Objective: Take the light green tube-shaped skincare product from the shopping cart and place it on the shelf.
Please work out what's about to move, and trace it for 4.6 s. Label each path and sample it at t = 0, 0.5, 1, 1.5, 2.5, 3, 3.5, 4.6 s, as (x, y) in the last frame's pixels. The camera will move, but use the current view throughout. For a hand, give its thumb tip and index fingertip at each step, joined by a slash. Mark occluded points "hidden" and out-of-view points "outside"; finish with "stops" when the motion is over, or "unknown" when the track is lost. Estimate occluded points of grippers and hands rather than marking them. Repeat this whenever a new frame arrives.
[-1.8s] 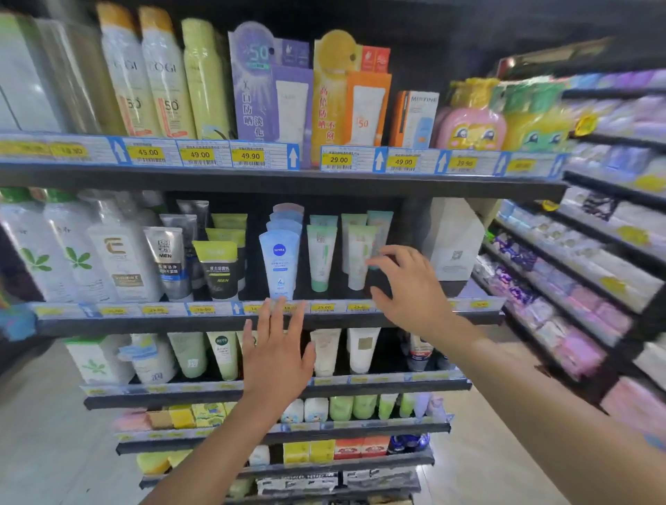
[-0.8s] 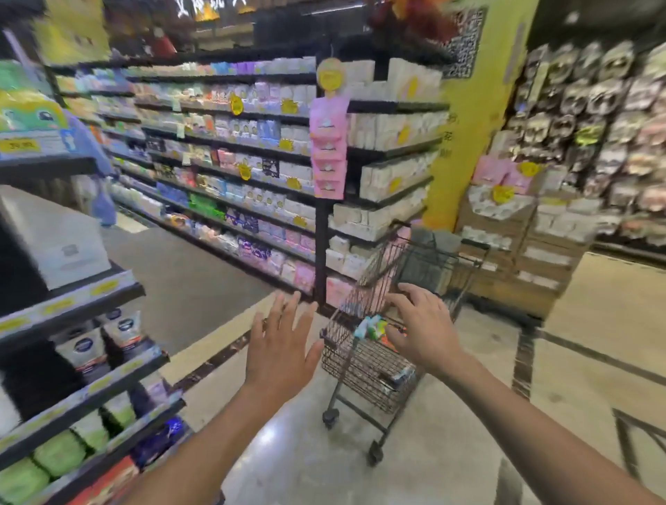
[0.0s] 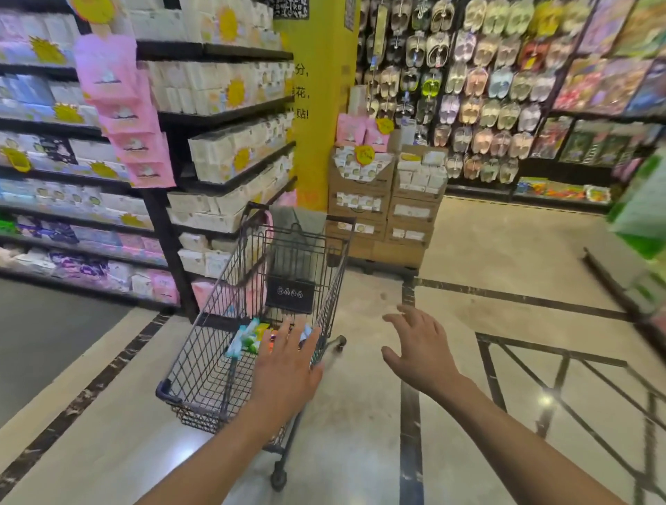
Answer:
light green tube with green cap: hidden hidden (301, 357) (301, 357) (298, 367) (300, 371) (281, 338) (209, 299)
light green tube with white cap: hidden hidden (282, 400) (282, 400) (290, 394) (286, 395) (265, 377) (198, 368)
left hand: (317, 367)/(309, 342) (336, 316)/(329, 310) (321, 290)/(313, 288) (267, 296)/(256, 294) (285, 405)/(278, 397) (277, 398)/(271, 393) (267, 372)/(256, 373) (213, 351)/(200, 357)
right hand: (384, 347)/(385, 317) (385, 308)/(387, 291) (353, 271)/(348, 261) (296, 276)/(289, 271) (303, 358)/(293, 363) (306, 363)/(304, 364) (289, 338)/(289, 333) (213, 316)/(206, 312)

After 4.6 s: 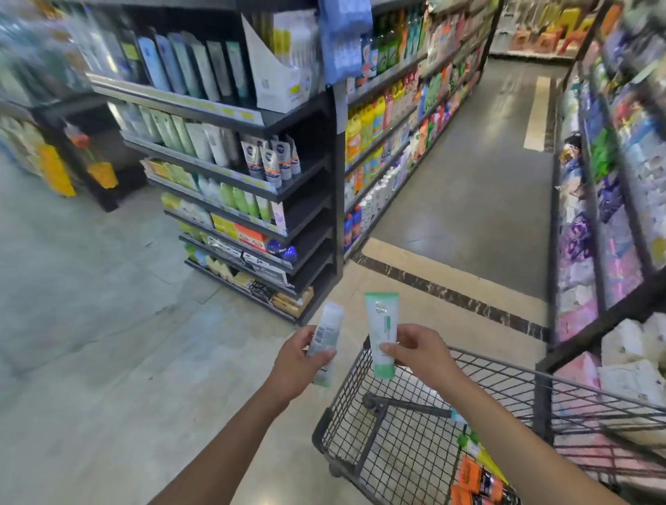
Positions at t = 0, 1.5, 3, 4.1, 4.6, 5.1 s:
light green tube with green cap: (382, 333) (44, 197) (123, 81) (152, 63) stops
light green tube with white cap: (326, 342) outside (100, 112) (110, 96) (112, 93) (117, 81)
left hand: (326, 351)/(321, 338) (10, 232)/(5, 223) (112, 121)/(112, 110) (127, 110)/(126, 99) (131, 107)/(133, 96) (140, 93)/(147, 86)
right hand: (377, 346)/(377, 336) (56, 208)/(53, 200) (134, 92)/(138, 85) (161, 78)/(168, 72) (159, 78)/(167, 70) (153, 90)/(142, 81)

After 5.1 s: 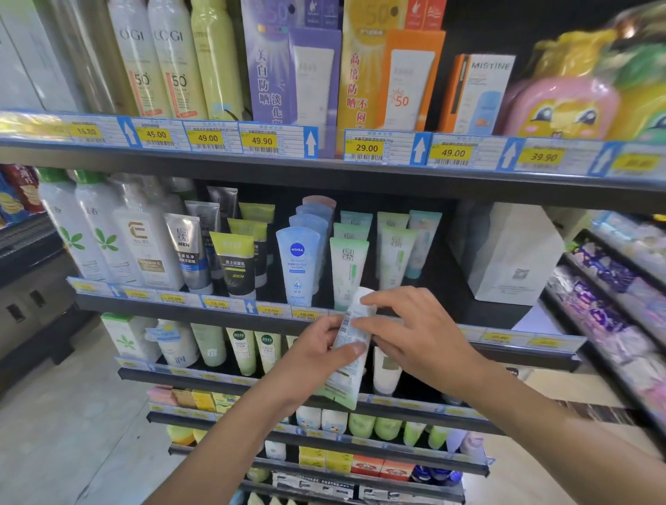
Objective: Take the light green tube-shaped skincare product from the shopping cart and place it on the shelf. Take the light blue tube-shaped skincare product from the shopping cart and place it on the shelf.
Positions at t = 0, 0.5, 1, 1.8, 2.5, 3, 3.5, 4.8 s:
light green tube with white cap: (351, 346) (385, 312) (393, 281) (388, 276) (387, 278) (391, 287) hidden hidden
left hand: (362, 345)/(357, 322) (347, 320)/(352, 305) (335, 354)/(337, 311) (331, 353)/(335, 311) (332, 357)/(333, 310) (438, 430)/(423, 370) outside unknown
right hand: (379, 328)/(360, 318) (399, 309)/(394, 287) (391, 305)/(391, 283) (393, 308)/(391, 294) (403, 312)/(406, 295) (627, 474)/(630, 436) unknown

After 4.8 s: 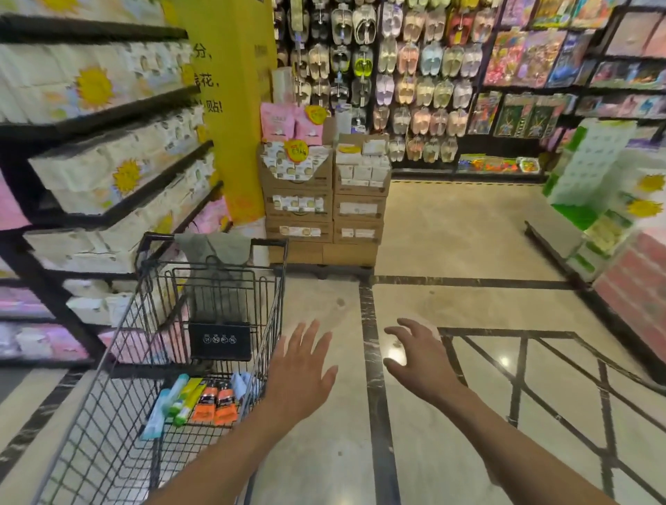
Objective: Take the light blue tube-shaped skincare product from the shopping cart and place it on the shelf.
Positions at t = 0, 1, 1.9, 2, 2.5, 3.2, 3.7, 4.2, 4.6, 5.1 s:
light blue tube with teal cap: (175, 394) (175, 394) (175, 394) (175, 394) (171, 394) (177, 401) (170, 456) (167, 469) (150, 460) (127, 440)
light blue tube with teal cap: (157, 414) (157, 414) (157, 414) (157, 414) (157, 414) (157, 414) (159, 417) (171, 424) (162, 411) (149, 381)
left hand: (333, 365)/(324, 335) (204, 339)/(191, 336) (153, 402)/(142, 399) (152, 408)/(144, 406) (160, 408)/(159, 406) (149, 395)/(155, 393) (155, 449)/(160, 447) (154, 461)/(155, 459) (134, 454)/(139, 446) (121, 421)/(113, 424)
right hand: (385, 358)/(387, 328) (224, 308)/(218, 298) (187, 370)/(182, 372) (192, 376)/(185, 378) (201, 376)/(191, 379) (177, 395)/(175, 393) (163, 403)/(150, 409) (172, 409)/(160, 412) (154, 404)/(151, 405) (134, 372)/(130, 373)

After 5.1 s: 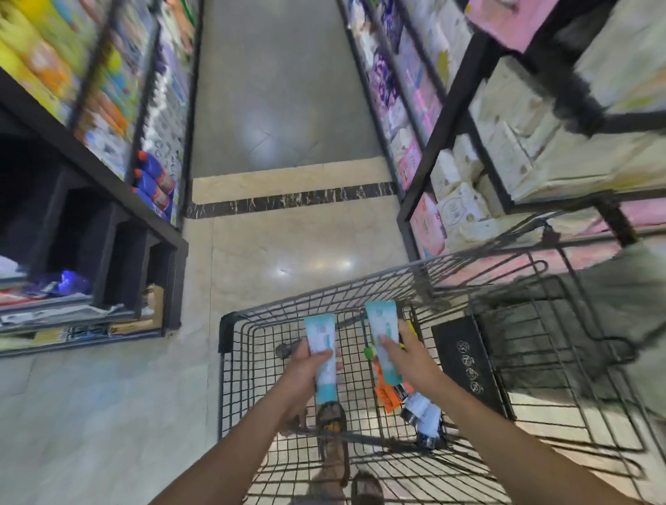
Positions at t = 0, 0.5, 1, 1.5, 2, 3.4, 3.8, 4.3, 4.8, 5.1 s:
light blue tube with teal cap: (323, 356) (324, 440) outside hidden hidden outside outside outside outside outside
light blue tube with teal cap: (386, 339) (455, 480) hidden hidden hidden hidden hidden hidden hidden hidden
left hand: (331, 355)/(329, 341) (332, 410)/(332, 395) outside unknown
right hand: (384, 337)/(382, 330) (415, 384)/(399, 379) outside unknown

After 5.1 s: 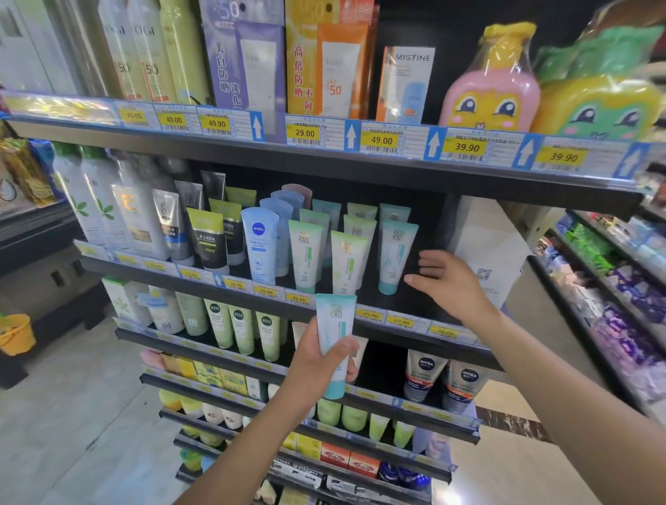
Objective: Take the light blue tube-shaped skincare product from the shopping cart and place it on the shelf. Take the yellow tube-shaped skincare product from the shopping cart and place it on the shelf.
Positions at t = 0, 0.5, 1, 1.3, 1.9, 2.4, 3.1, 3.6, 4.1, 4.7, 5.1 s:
light blue tube with teal cap: (335, 344) (383, 341) (402, 250) (393, 273) (389, 271) (384, 272) hidden hidden hidden hidden hidden
left hand: (351, 337)/(345, 328) (407, 342)/(391, 319) (340, 329)/(337, 294) (342, 329)/(338, 296) (335, 333)/(333, 294) (388, 360)/(383, 315) outside unknown
right hand: (406, 276)/(420, 253) (386, 322)/(387, 308) (411, 234)/(413, 225) (397, 261)/(398, 249) (395, 286)/(403, 261) (473, 351)/(476, 326) outside unknown

